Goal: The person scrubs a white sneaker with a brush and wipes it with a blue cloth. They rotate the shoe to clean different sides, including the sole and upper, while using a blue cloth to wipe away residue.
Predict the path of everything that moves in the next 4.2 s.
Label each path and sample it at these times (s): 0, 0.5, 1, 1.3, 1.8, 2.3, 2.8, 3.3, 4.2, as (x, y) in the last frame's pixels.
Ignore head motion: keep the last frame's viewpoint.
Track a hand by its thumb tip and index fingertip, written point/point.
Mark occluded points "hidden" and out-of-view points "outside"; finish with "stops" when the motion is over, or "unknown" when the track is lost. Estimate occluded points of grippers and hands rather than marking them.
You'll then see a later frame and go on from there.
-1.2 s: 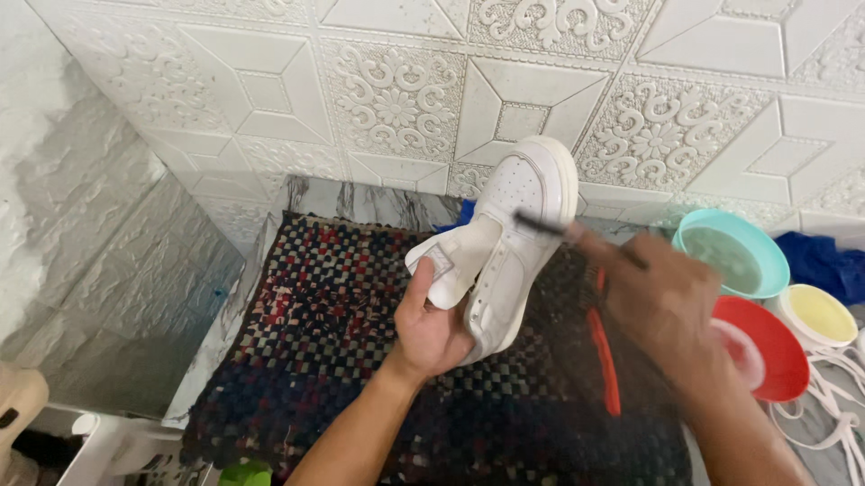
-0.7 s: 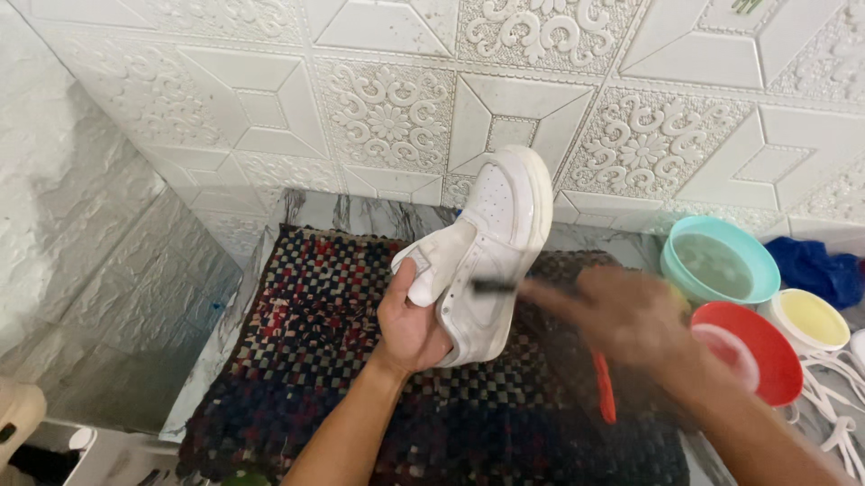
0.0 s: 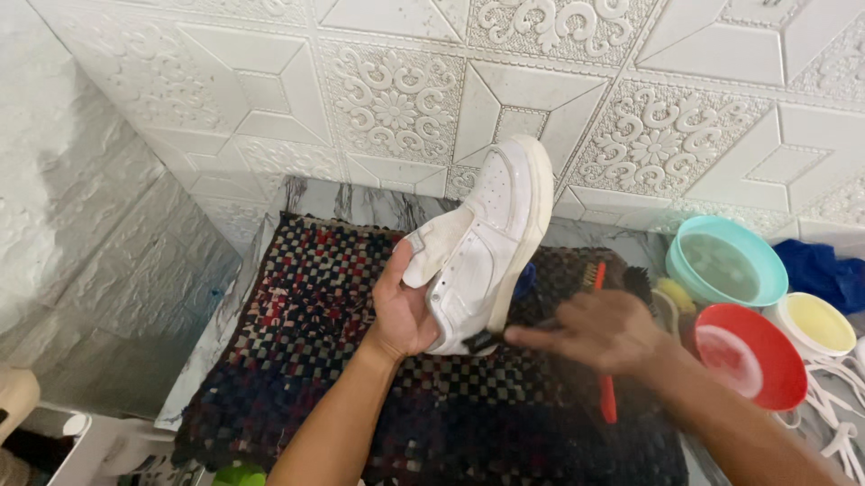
white sneaker: (484, 248) (486, 248) (510, 252) (510, 254) (507, 259) (510, 261) (510, 261) (499, 254) (511, 329)
small black scrubbing brush: (516, 335) (557, 255) (566, 233) (533, 295) (515, 326) (545, 319) (641, 297) (779, 271) (617, 289)
left hand: (399, 235)/(467, 229) (401, 235)/(474, 233) (441, 264)/(501, 246) (441, 265)/(501, 245) (430, 255)/(505, 246) (423, 247)/(489, 250) (416, 249)/(472, 251) (405, 298)/(494, 212) (621, 455)/(539, 327)
right hand: (551, 339)/(506, 340) (587, 293)/(536, 284) (627, 277)/(565, 249) (555, 299)/(552, 281) (576, 335)/(528, 309) (596, 336)/(544, 334) (685, 315)/(651, 285) (810, 310)/(783, 285) (688, 349)/(646, 303)

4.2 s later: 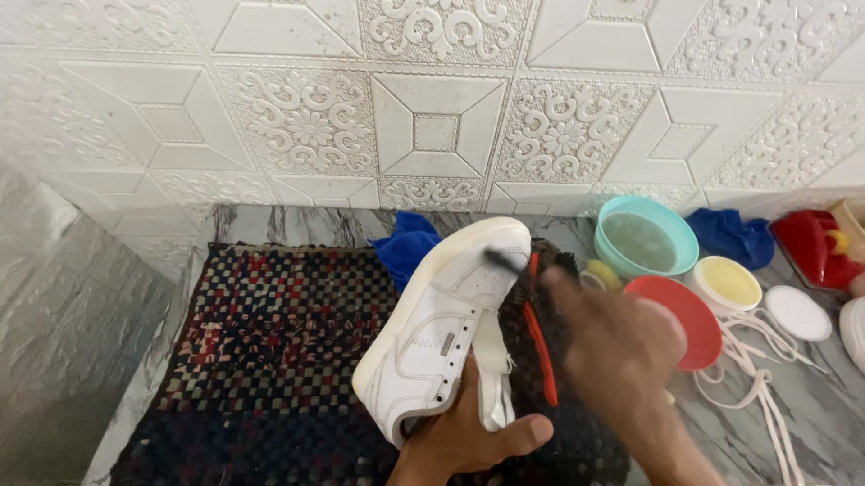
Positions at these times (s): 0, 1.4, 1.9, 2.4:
white sneaker: (439, 331) hidden (382, 310) (406, 317)
small black scrubbing brush: (531, 277) (521, 304) (697, 311) (637, 294)
right hand: (600, 324)/(556, 286) (538, 304)/(557, 337) (728, 353)/(723, 330) (676, 347)/(655, 295)

